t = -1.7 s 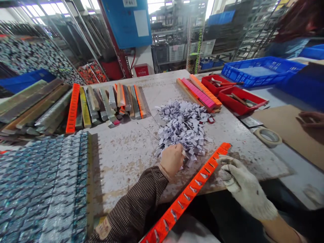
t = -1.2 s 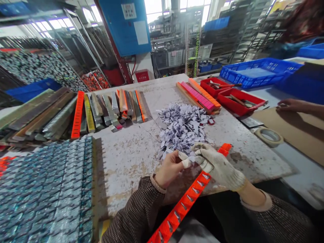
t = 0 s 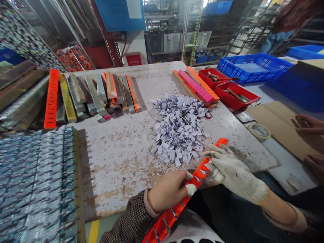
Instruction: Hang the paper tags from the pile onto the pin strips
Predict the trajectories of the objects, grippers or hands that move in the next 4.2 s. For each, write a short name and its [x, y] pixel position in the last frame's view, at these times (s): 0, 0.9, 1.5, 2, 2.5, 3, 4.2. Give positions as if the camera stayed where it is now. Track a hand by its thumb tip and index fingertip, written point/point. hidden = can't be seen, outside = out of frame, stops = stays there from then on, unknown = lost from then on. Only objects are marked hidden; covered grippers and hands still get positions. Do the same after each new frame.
orange pin strip: [188, 191] [186, 192] [189, 188] [192, 188] [192, 188] [192, 185] [190, 193]
white paper tag: hidden hidden hidden [206, 159] [218, 159] hidden hidden
white paper tag: hidden hidden hidden hidden hidden [186, 143] [217, 154]
left hand: [191, 190]/[194, 185] [190, 189]/[192, 184] [185, 148]/[190, 147] [207, 162]/[200, 160] [192, 155]/[192, 151] [184, 145]/[184, 145] [201, 170]/[203, 168]
right hand: [214, 164]/[208, 163] [206, 164]/[203, 164] [225, 163]/[225, 165] [214, 155]/[209, 154] [227, 157]/[221, 158] [206, 151]/[205, 153] [224, 154]/[220, 154]

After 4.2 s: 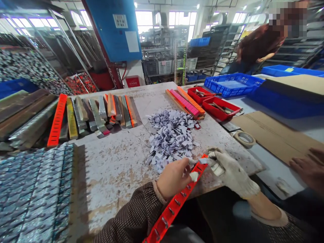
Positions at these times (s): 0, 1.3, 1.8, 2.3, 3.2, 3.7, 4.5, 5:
orange pin strip: [180, 198] [184, 200] [193, 193] [204, 185] [193, 187] [194, 187] [188, 193] [189, 190]
left hand: [190, 176]/[191, 175] [192, 165]/[189, 160] unknown
right hand: [209, 160]/[206, 160] [216, 164]/[214, 161] unknown

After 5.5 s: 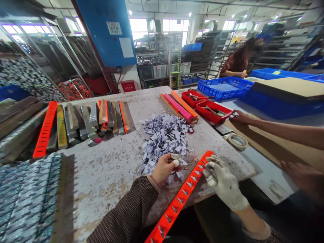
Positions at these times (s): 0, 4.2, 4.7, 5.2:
orange pin strip: [181, 198] [55, 239] [67, 240] outside
bunch of silver and teal pin strips: [34, 198] outside outside outside
left hand: [183, 161]/[180, 160] outside outside outside

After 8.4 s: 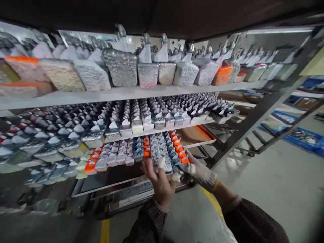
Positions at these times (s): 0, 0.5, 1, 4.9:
orange pin strip: [178, 146] [180, 136] hidden [182, 137]
bunch of silver and teal pin strips: [162, 150] [164, 139] hidden [169, 141]
left hand: [174, 172]/[164, 160] [174, 167]/[168, 161] outside/[282, 226] [205, 163]/[195, 152]

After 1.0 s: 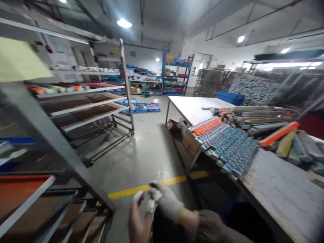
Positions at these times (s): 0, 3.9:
bunch of teal pin strips: [237, 151] outside
left hand: [148, 204]/[140, 196] outside
right hand: [150, 189]/[147, 186] outside/[20, 225]

